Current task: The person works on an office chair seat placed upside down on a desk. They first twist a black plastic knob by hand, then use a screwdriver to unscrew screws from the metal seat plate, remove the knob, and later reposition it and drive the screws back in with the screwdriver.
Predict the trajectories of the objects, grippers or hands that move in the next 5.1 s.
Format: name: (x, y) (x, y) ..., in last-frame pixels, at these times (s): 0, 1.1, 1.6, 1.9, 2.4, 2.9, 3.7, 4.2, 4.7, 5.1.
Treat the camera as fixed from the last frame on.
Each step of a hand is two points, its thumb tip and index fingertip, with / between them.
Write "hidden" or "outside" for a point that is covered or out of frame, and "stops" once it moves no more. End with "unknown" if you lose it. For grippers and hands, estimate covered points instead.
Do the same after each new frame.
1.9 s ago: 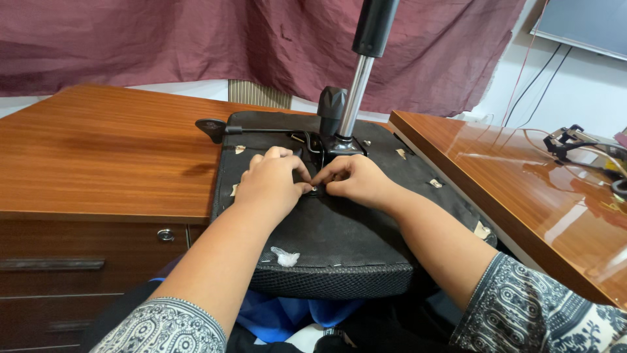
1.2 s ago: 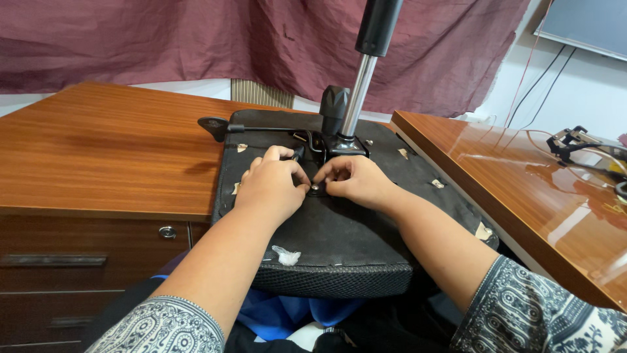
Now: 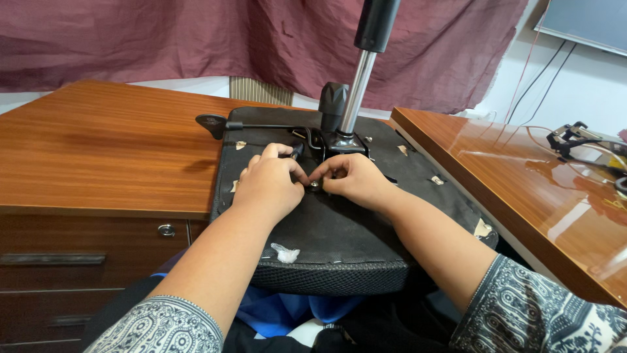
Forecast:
black-handled screwdriver: (297, 152) (296, 153) (298, 153) (297, 153) (297, 152) (298, 152) (291, 164) (299, 96) (324, 94) (325, 96)
left hand: (297, 190)/(306, 185) (297, 191)/(307, 187) (299, 189)/(307, 186) (298, 189)/(306, 186) (298, 189)/(307, 185) (298, 190)/(307, 185) (295, 182)/(282, 162) (300, 109)/(297, 96) (332, 103)/(324, 86) (332, 109)/(325, 94)
right hand: (319, 186)/(312, 181) (315, 185)/(323, 181) (320, 189)/(315, 182) (319, 189)/(315, 183) (316, 187)/(322, 182) (316, 188)/(319, 181) (328, 183)/(313, 168) (326, 133)/(320, 116) (317, 68)/(331, 6) (320, 77)/(334, 20)

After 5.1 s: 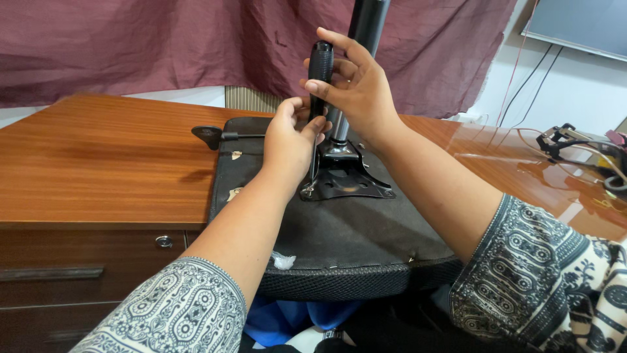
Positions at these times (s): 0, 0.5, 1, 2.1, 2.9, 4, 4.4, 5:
black-handled screwdriver: (316, 106) (323, 116) (313, 115) (328, 117) (373, 143) (342, 210) stops
small silver screw: (310, 189) (310, 189) (310, 189) (310, 194) hidden (348, 190) (350, 189) hidden
left hand: (324, 118)/(317, 103) (326, 155)/(323, 143) (318, 158)/(311, 153) (318, 190)/(310, 181) (315, 199)/(313, 184) (346, 195)/(344, 180) (352, 205)/(352, 179) (355, 213)/(347, 194)
right hand: (311, 87)/(323, 33) (319, 90)/(336, 49) (310, 128)/(309, 117) (338, 68)/(344, 57) (398, 127)/(397, 112) (360, 188)/(353, 182) (360, 191)/(356, 179) (383, 167)/(381, 146)

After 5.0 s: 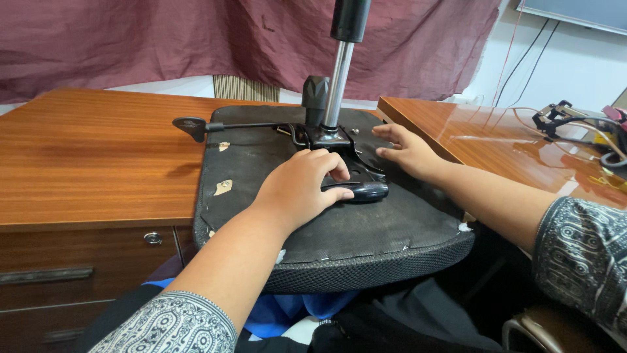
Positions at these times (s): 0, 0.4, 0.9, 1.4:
black-handled screwdriver: (338, 192) (335, 190) (333, 175) (392, 109)
left hand: (350, 198)/(341, 179) (347, 207)/(342, 184) (344, 185)/(334, 163) (294, 150)/(285, 133)
right hand: (377, 151)/(374, 130) (360, 161)/(359, 135) (358, 197)/(350, 167) (390, 141)/(398, 130)

